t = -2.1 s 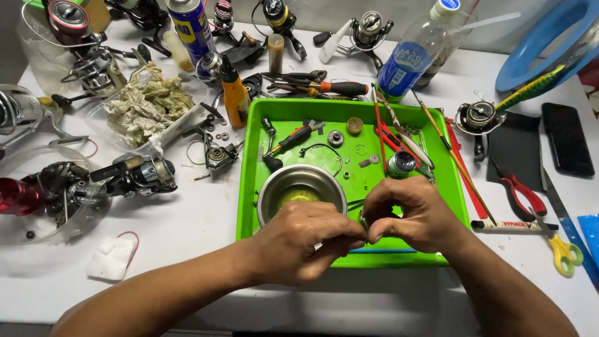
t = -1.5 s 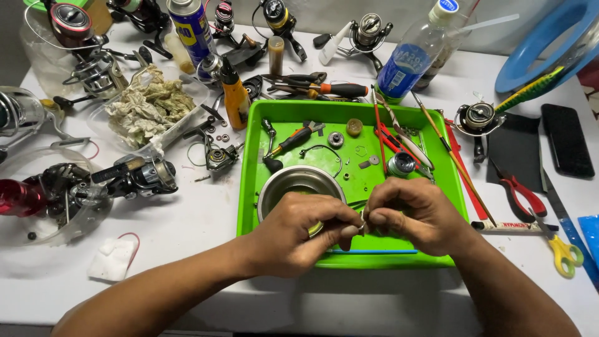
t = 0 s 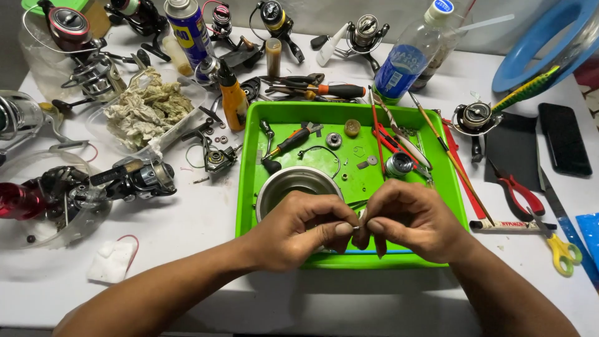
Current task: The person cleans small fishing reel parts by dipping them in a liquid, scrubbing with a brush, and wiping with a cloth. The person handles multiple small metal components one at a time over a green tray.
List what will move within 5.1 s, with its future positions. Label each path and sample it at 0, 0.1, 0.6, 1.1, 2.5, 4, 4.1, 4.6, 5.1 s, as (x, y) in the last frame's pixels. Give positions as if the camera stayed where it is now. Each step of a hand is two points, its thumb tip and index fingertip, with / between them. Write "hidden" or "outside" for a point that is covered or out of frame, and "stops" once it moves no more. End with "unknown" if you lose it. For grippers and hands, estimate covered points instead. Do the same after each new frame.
tiny metal reel part: (357, 227) (357, 224) (358, 232) (359, 227) (358, 219) (361, 218) (361, 219) (363, 218) (356, 207)
left hand: (350, 226)/(360, 232) (349, 222)/(358, 228) (353, 226)/(364, 231) (350, 228)/(358, 228) (354, 223)/(358, 219) (353, 224)/(362, 223) (353, 225)/(362, 223) (358, 226)/(357, 233) (350, 211)/(354, 214)
right hand: (367, 228)/(359, 221) (378, 221)/(369, 215) (364, 233)/(361, 225) (366, 227)/(371, 217) (381, 210)/(386, 203) (367, 212)/(371, 208) (367, 212)/(372, 207) (364, 201)/(371, 199) (370, 209)/(365, 195)

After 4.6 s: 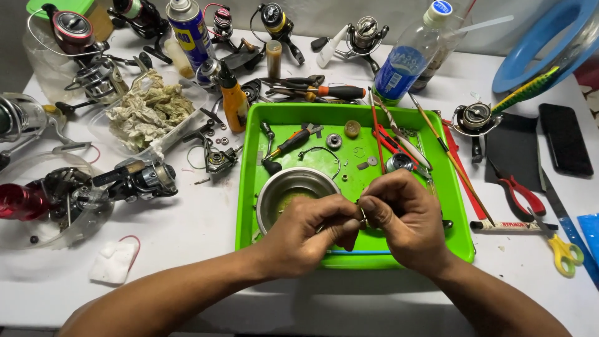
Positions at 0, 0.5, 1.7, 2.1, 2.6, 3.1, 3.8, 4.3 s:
tiny metal reel part: (363, 218) (356, 207) (309, 142) (314, 148) (327, 167) (348, 200) (349, 207) (349, 207)
small flat gray strip: (363, 166) (363, 166) (363, 166) (363, 166) hidden hidden (353, 201) hidden
left hand: (358, 226)/(356, 234) (350, 211)/(354, 214) (301, 148)/(308, 146) (308, 153)/(313, 150) (322, 170)/(330, 169) (344, 205)/(349, 203) (346, 209)/(345, 213) (348, 211)/(346, 219)
right hand: (363, 202)/(370, 199) (370, 210)/(365, 195) (406, 190)/(408, 186) (409, 176)/(413, 169) (372, 168)/(364, 157) (365, 198)/(361, 188) (358, 217)/(352, 203) (360, 215)/(353, 205)

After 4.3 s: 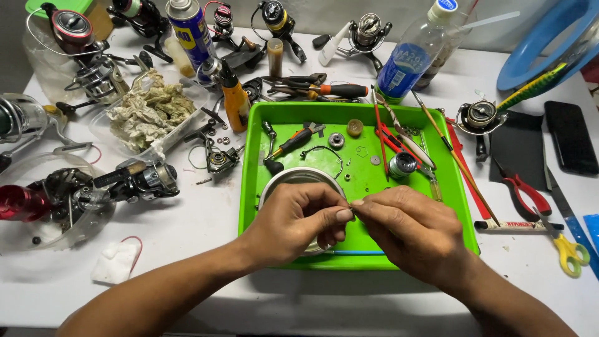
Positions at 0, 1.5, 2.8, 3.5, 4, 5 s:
tiny metal reel part: (352, 208) (350, 212) (355, 217) (358, 221) (360, 224) (362, 228)
left hand: (350, 213)/(348, 220) (350, 216)/(345, 227) (352, 222)/(349, 228) (353, 227)/(352, 229) (353, 226)/(357, 219) (351, 235)/(364, 233)
right hand: (363, 217)/(356, 206) (365, 225)/(358, 212) (362, 223)/(358, 213) (361, 224)/(361, 219) (382, 207)/(379, 205) (367, 235)/(370, 225)

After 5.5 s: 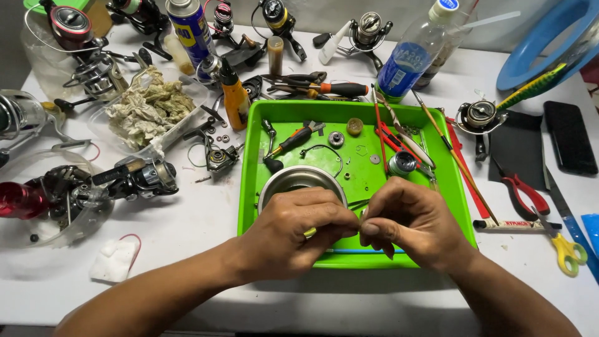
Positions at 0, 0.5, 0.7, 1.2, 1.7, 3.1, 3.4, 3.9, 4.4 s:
right hand: (367, 227)/(372, 219) (362, 226)/(372, 219) (366, 232)/(375, 225) (363, 234)/(373, 228) (377, 224)/(380, 218) (369, 231)/(370, 220) (367, 235)/(370, 225) (382, 210)/(386, 204) (369, 227)/(374, 217)

